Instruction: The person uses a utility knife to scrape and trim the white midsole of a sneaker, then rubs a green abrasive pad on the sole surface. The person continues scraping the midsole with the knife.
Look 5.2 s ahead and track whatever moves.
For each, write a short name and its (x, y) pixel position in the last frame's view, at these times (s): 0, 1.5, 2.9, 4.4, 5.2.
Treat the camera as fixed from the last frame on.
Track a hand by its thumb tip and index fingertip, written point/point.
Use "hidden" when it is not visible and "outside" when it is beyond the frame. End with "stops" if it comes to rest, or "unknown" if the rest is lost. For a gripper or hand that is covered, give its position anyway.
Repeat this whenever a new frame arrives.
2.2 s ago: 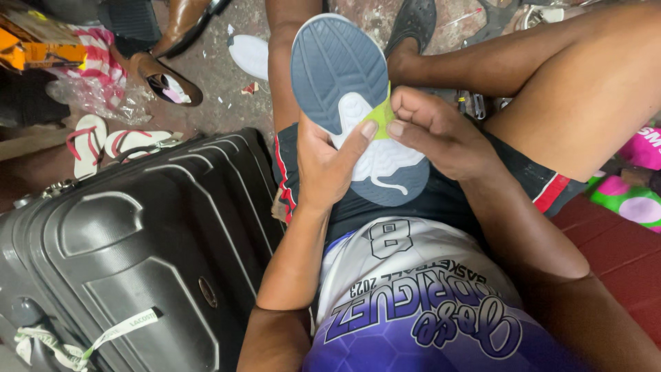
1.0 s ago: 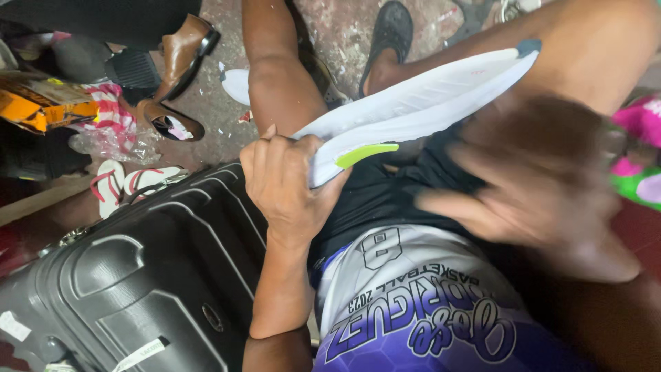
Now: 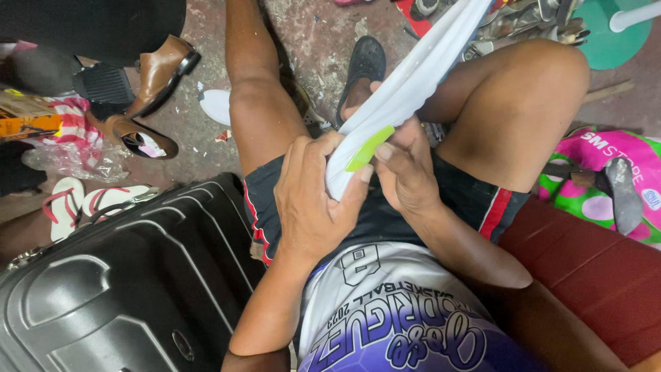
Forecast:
white and blue-grey sneaker sole: (403, 93) (364, 113) (364, 120) (377, 128) (391, 143)
lime green sole piece: (369, 149) (362, 175) (367, 183) (376, 176) (396, 177)
left hand: (367, 167)/(341, 144) (343, 166)/(350, 150) (345, 183)/(350, 144) (362, 167)/(356, 178) (386, 194)/(379, 180)
right hand: (374, 140)/(371, 70) (375, 179)/(393, 108) (387, 182)/(397, 106) (385, 182)/(380, 109) (408, 163)/(366, 110)

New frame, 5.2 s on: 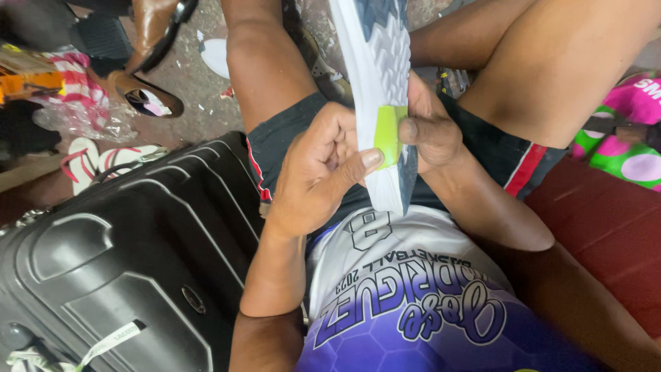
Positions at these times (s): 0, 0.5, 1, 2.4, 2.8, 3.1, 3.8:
white and blue-grey sneaker sole: (382, 93) (382, 102) (379, 84) (344, 79) (340, 87) (321, 119) (342, 81)
lime green sole piece: (388, 134) (391, 141) (394, 141) (353, 145) (366, 162) (378, 169) (364, 155)
left hand: (376, 155)/(370, 139) (380, 155)/(370, 140) (386, 158)/(374, 144) (346, 142)/(335, 96) (361, 168)/(353, 140) (360, 172)/(356, 151) (357, 155)/(340, 119)
right hand: (399, 115)/(354, 54) (404, 130)/(347, 69) (406, 126)/(338, 55) (367, 148)/(377, 65) (381, 171)/(409, 79) (377, 178)/(415, 99) (382, 157)/(402, 82)

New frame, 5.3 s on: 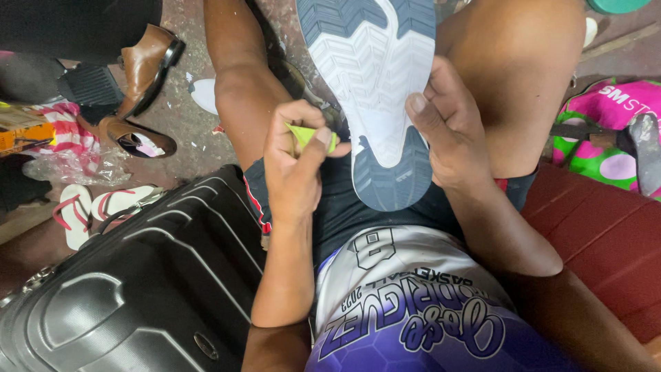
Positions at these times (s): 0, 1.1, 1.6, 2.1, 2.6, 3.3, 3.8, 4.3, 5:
white and blue-grey sneaker sole: (377, 93) (348, 109) (336, 112) (312, 29) outside outside (266, 28) (192, 44) (220, 54)
lime green sole piece: (310, 137) (314, 143) (317, 168) (295, 98) (339, 49) (331, 28) stops
utility knife: hidden hidden hidden hidden hidden hidden hidden (451, 90) (437, 74)
left hand: (331, 127)/(319, 104) (348, 138)/(335, 126) (308, 138)/(312, 142) (294, 94)/(287, 69) (342, 37)/(337, 32) (251, 54)/(224, 41) (283, 73)/(265, 36) (189, 74)/(191, 39) (234, 91)/(190, 53)
right hand: (409, 102)/(402, 65) (367, 143)/(356, 68) (380, 134)/(337, 76) (362, 78)/outside outside outside (323, 41)/outside (463, 55)/(462, 51) (429, 73)/(441, 65)

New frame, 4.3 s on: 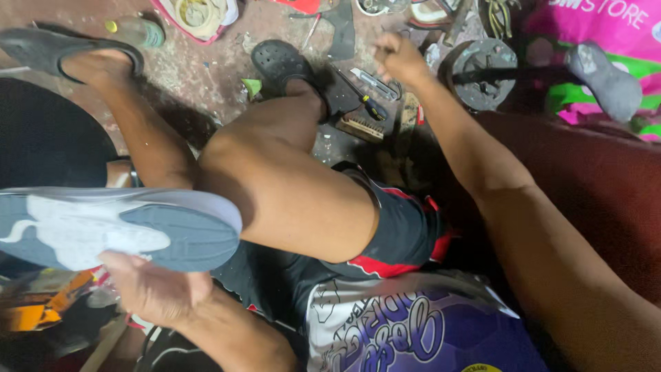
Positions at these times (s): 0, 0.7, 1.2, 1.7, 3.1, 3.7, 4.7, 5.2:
white and blue-grey sneaker sole: (103, 227) (133, 211) (164, 208) (183, 235) (217, 225) (223, 217) stops
utility knife: (374, 83) (359, 68) (356, 36) (285, 179) (287, 190) stops
left hand: (108, 261)/(105, 216) (157, 236)/(112, 222) (136, 271)/(143, 214) (198, 294)/(197, 223) (207, 249)/(185, 216) (190, 221)/(196, 201) (191, 212)/(192, 198) (188, 214)/(190, 198)
right hand: (367, 48)/(366, 42) (350, 72)/(358, 58) (349, 41)/(350, 38) (291, 205)/(290, 197) (295, 203)/(287, 183) (296, 212)/(290, 194) stops

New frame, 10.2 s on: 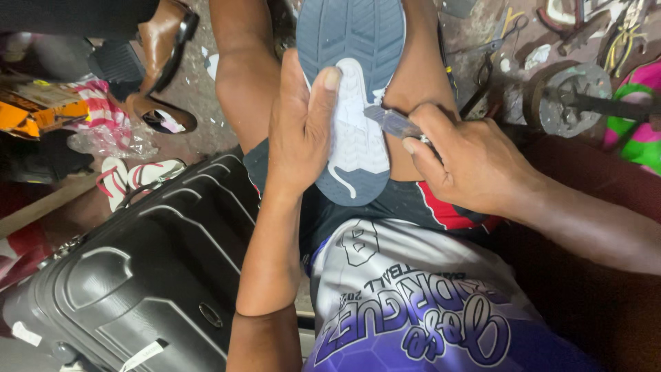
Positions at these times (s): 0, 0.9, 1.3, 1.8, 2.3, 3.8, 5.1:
white and blue-grey sneaker sole: (351, 98) (348, 98) (349, 97) (344, 97) (350, 95) (326, 102) (321, 100)
utility knife: (399, 125) (396, 120) (395, 124) (394, 122) (397, 120) (395, 127) (339, 140)
left hand: (328, 67)/(326, 49) (326, 67)/(325, 44) (325, 68)/(324, 51) (321, 69)/(317, 42) (325, 67)/(326, 47) (323, 126)/(313, 121) (345, 135)/(331, 159)
right hand: (409, 147)/(421, 126) (405, 145)/(419, 126) (403, 147)/(417, 129) (403, 145)/(415, 125) (406, 143)/(417, 118) (422, 152)/(404, 142) (361, 157)/(372, 145)

